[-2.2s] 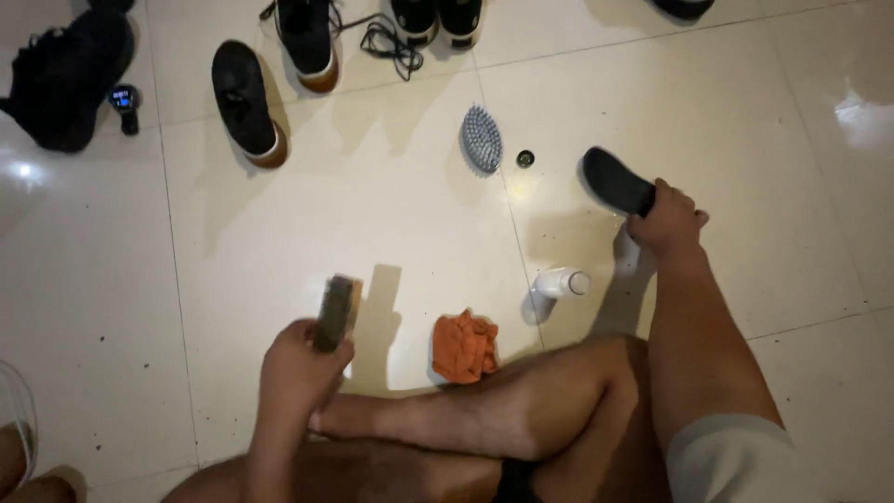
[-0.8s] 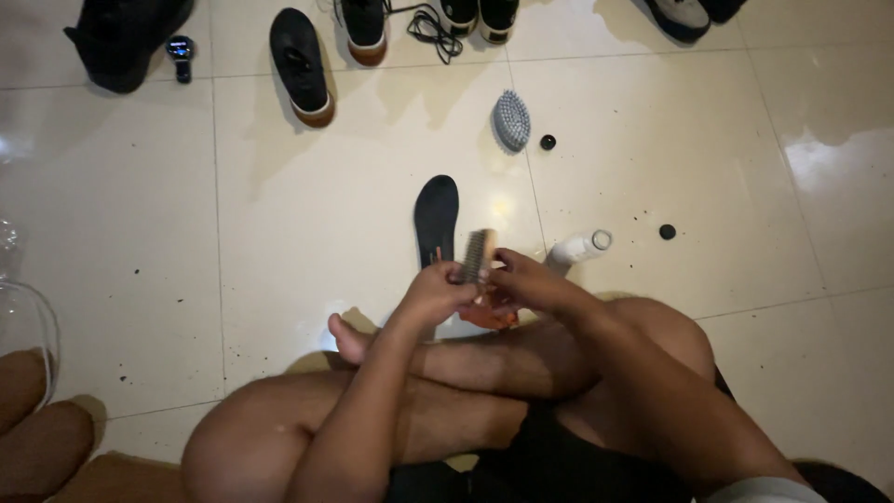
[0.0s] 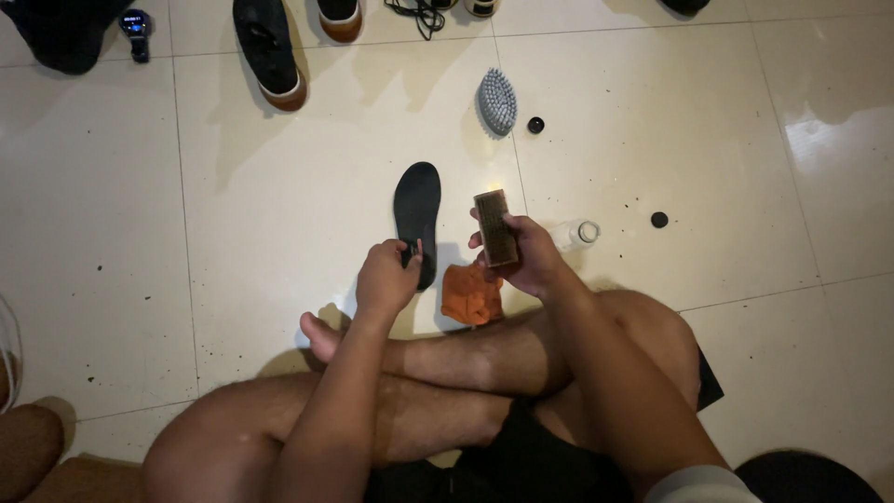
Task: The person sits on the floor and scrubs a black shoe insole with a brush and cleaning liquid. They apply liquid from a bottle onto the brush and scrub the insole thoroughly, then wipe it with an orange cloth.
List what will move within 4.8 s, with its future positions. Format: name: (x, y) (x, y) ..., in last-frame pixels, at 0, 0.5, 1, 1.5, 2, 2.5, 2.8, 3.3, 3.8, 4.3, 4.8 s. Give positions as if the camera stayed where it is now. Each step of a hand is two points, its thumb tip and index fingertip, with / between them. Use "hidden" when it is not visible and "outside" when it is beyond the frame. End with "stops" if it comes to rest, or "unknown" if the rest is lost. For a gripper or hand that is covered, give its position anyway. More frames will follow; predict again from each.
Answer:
wooden shoe brush: (496, 229) (458, 251) (427, 253) (409, 250) (424, 254) stops
bottle of white cleaning liquid: (571, 235) (571, 235) (571, 235) (566, 232) (486, 251) (472, 250) (466, 248) (465, 246) stops
left hand: (420, 259)/(405, 251) (445, 244)/(455, 240) (411, 232)/(431, 234) (401, 226)/(408, 233) (419, 232)/(425, 234) (412, 234)/(429, 241) (415, 241)/(429, 239) (415, 240)/(429, 239) (416, 241)/(428, 237) (425, 242)/(438, 236) (417, 239)/(432, 235)
right hand: (508, 217)/(474, 219) (473, 238)/(446, 236) (544, 238)/(536, 221) (548, 254)/(566, 218) (477, 274)/(488, 228) (477, 272)/(476, 220) (474, 269)/(469, 229) (474, 263)/(466, 227) (481, 256)/(468, 227) (484, 257)/(464, 226) (475, 259)/(472, 220)

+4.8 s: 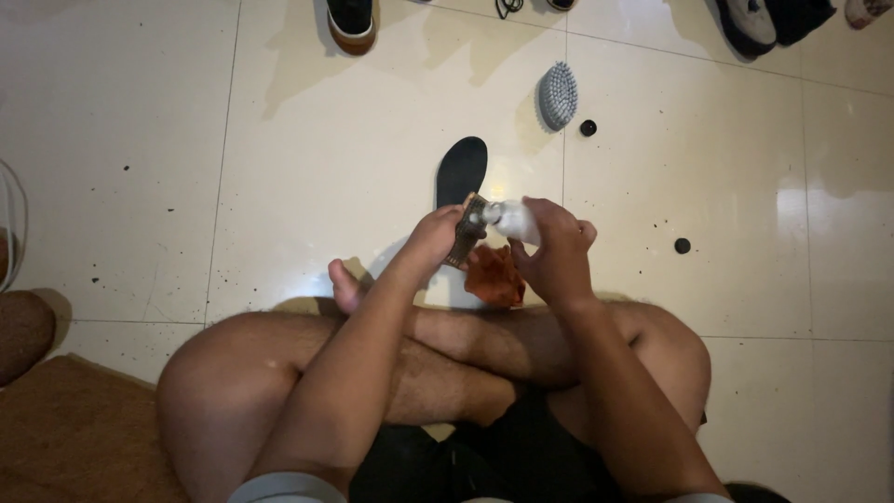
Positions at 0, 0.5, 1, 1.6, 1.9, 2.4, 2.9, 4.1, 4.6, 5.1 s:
black shoe insole: (460, 182) (460, 182) (460, 182) (460, 182) (460, 182) (464, 193) (456, 211) (453, 220) (462, 202) (461, 199)
wooden shoe brush: (468, 231) (451, 180) (463, 165) (465, 167) (481, 167) (488, 168) (479, 193) (478, 183) (448, 217) (438, 221)
bottle of white cleaning liquid: (517, 221) (574, 204) (582, 208) stops
left hand: (461, 210)/(472, 210) (457, 145)/(461, 157) (479, 175)/(452, 159) (477, 181)/(446, 158) (482, 197)/(468, 165) (465, 239)/(434, 209) (453, 249)/(421, 227) (453, 264)/(434, 236) (443, 263)/(429, 242) (430, 273)/(422, 249)
right hand: (516, 241)/(523, 201) (553, 216)/(588, 199) (567, 219)/(608, 206) (497, 182)/(491, 183) (470, 171)/(470, 182) (484, 189)/(499, 166) (485, 216)/(484, 173) (481, 207)/(479, 182) (446, 229)/(450, 241) (445, 240)/(434, 235)

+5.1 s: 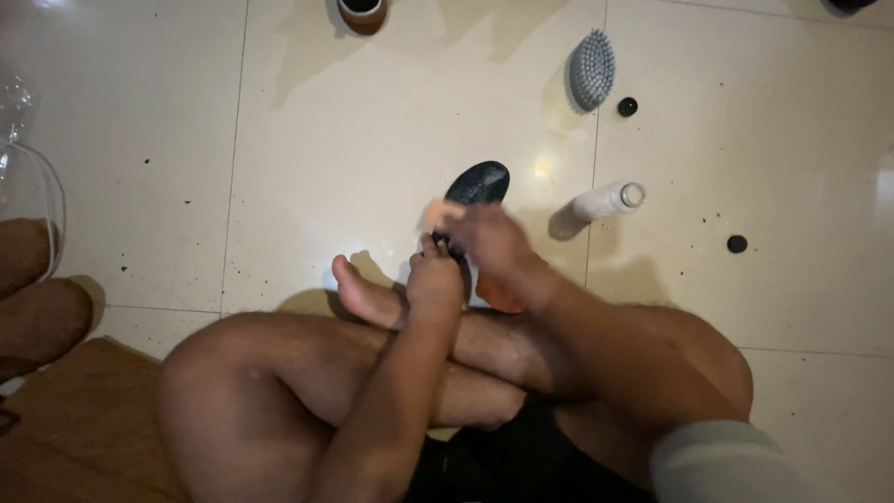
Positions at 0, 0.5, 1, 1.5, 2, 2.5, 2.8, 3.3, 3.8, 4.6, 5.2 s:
black shoe insole: (474, 193) (456, 223) (460, 222) (461, 221) (463, 221) (466, 211) (461, 219) (459, 222) (463, 215) (463, 224) (463, 224)
wooden shoe brush: (448, 217) (466, 188) (488, 168) (487, 171) (464, 208) (443, 247) (489, 177) (461, 207) (493, 169) (498, 174) (505, 177)
left hand: (443, 269)/(436, 243) (438, 278)/(429, 250) (439, 280)/(433, 250) (437, 282)/(434, 249) (442, 281)/(436, 250) (437, 280)/(439, 273) (440, 282)/(437, 250) (441, 283)/(437, 251) (453, 254)/(442, 250) (225, 3)/outside (264, 19)/outside
right hand: (455, 237)/(444, 231) (465, 204)/(462, 192) (488, 192)/(485, 171) (491, 198)/(488, 177) (467, 227)/(470, 218) (476, 218)/(480, 213) (497, 209)/(496, 194) (479, 214)/(476, 192) (485, 197)/(491, 160) (490, 205)/(498, 169) (493, 206)/(505, 170)

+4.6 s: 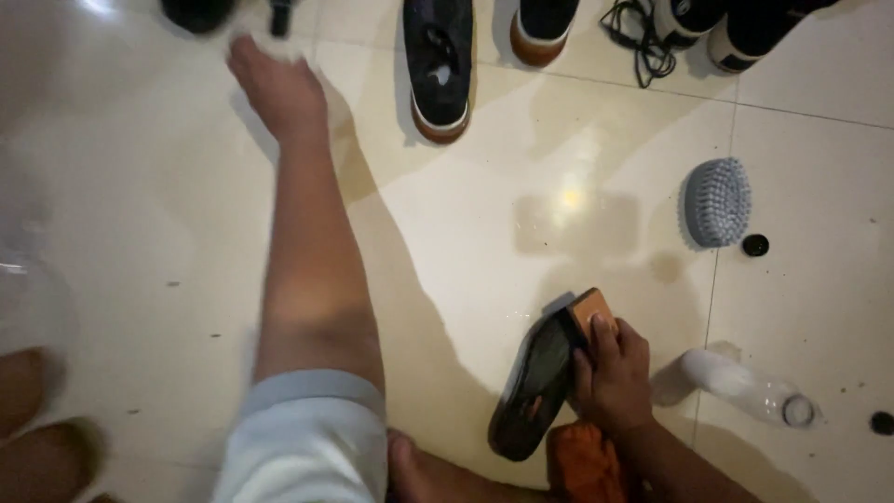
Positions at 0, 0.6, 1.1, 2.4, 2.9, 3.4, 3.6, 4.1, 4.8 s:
black shoe insole: (539, 377) (539, 377) (539, 377) (539, 377) (539, 377) (539, 377) (539, 377) (563, 369) (545, 346)
wooden shoe brush: (595, 321) (606, 332) (606, 328) (605, 326) (605, 327) (606, 324) (603, 316) (597, 311) (610, 300)
black smartwatch: (281, 13) (315, 30) (319, 45) (319, 48) hidden hidden hidden hidden hidden
left hand: (296, 60)/(247, 37) (340, 88)/(328, 58) (329, 120)/(316, 59) (337, 102)/(291, 75) (329, 63)/(319, 38) (337, 59)/(335, 42) (366, 114)/(334, 72) (553, 403)/(525, 378) (533, 401)/(493, 370)
right hand: (578, 355)/(597, 317) (584, 362)/(609, 325) (581, 364)/(612, 321) (581, 362)/(611, 320) (583, 357)/(606, 322) (585, 360)/(612, 321) (584, 355)/(606, 318) (592, 343)/(596, 310) (606, 330)/(609, 292)

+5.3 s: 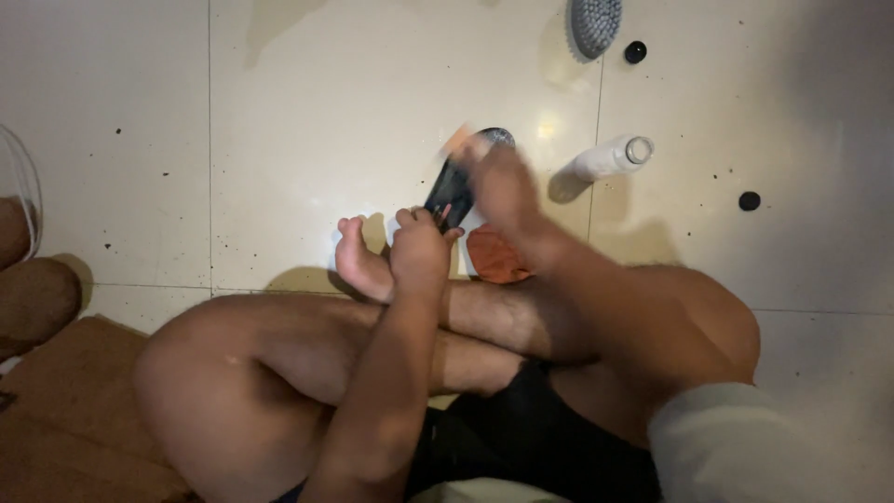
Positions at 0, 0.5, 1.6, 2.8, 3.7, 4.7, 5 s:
black shoe insole: (453, 189) (462, 168) (458, 180) (454, 180) (458, 175) (451, 184) (457, 179)
wooden shoe brush: (467, 147) (425, 198) (482, 117) (483, 160) (493, 121) (474, 143) (481, 118)
left hand: (462, 233)/(417, 214) (433, 226)/(415, 223) (464, 233)/(415, 213) stops
right hand: (466, 156)/(485, 160) (400, 204)/(413, 205) (494, 140)/(485, 122) (497, 169)/(490, 155) (505, 153)/(509, 118) (477, 166)/(488, 141) (490, 147)/(499, 117)

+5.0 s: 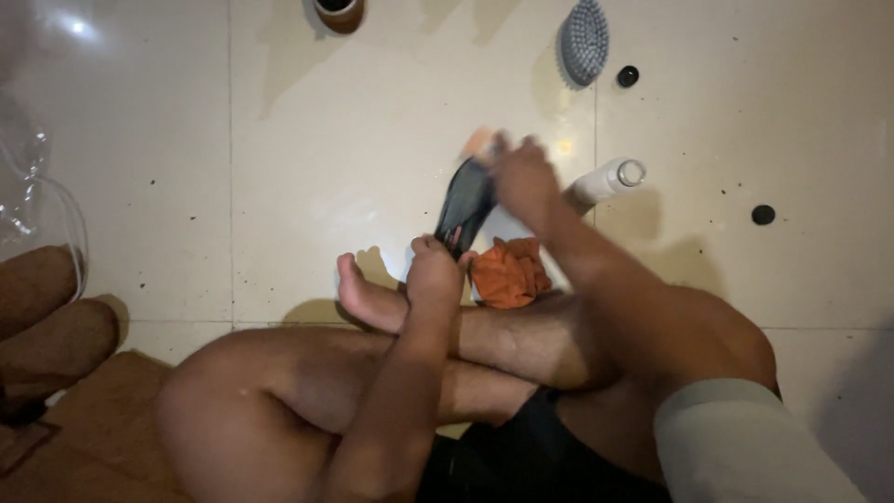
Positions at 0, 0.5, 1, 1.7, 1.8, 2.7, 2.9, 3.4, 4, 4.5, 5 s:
black shoe insole: (467, 203) (468, 201) (465, 209) (465, 213) (473, 201) (472, 203) (483, 195) (479, 211) (481, 220) (470, 226) (465, 222)
wooden shoe brush: (485, 145) (490, 143) (481, 155) (464, 177) (495, 141) (495, 151) (453, 221) (469, 242) (515, 195) (505, 206) (498, 206)
left hand: (470, 256)/(427, 237) (474, 253)/(428, 235) (473, 254)/(429, 236) (473, 254)/(428, 235) (474, 253)/(430, 234) (475, 253)/(427, 235) (467, 256)/(430, 237) (455, 264)/(428, 243) (465, 270)/(425, 240) (466, 269)/(423, 240) (465, 267)/(430, 255)
right hand: (494, 172)/(503, 143) (495, 165)/(507, 134) (479, 176)/(493, 163) (476, 191)/(477, 175) (500, 168)/(499, 133) (502, 176)/(498, 144) (470, 235)/(462, 206) (484, 243)/(475, 227) (526, 197)/(512, 178) (483, 233)/(490, 198) (489, 243)/(483, 207)

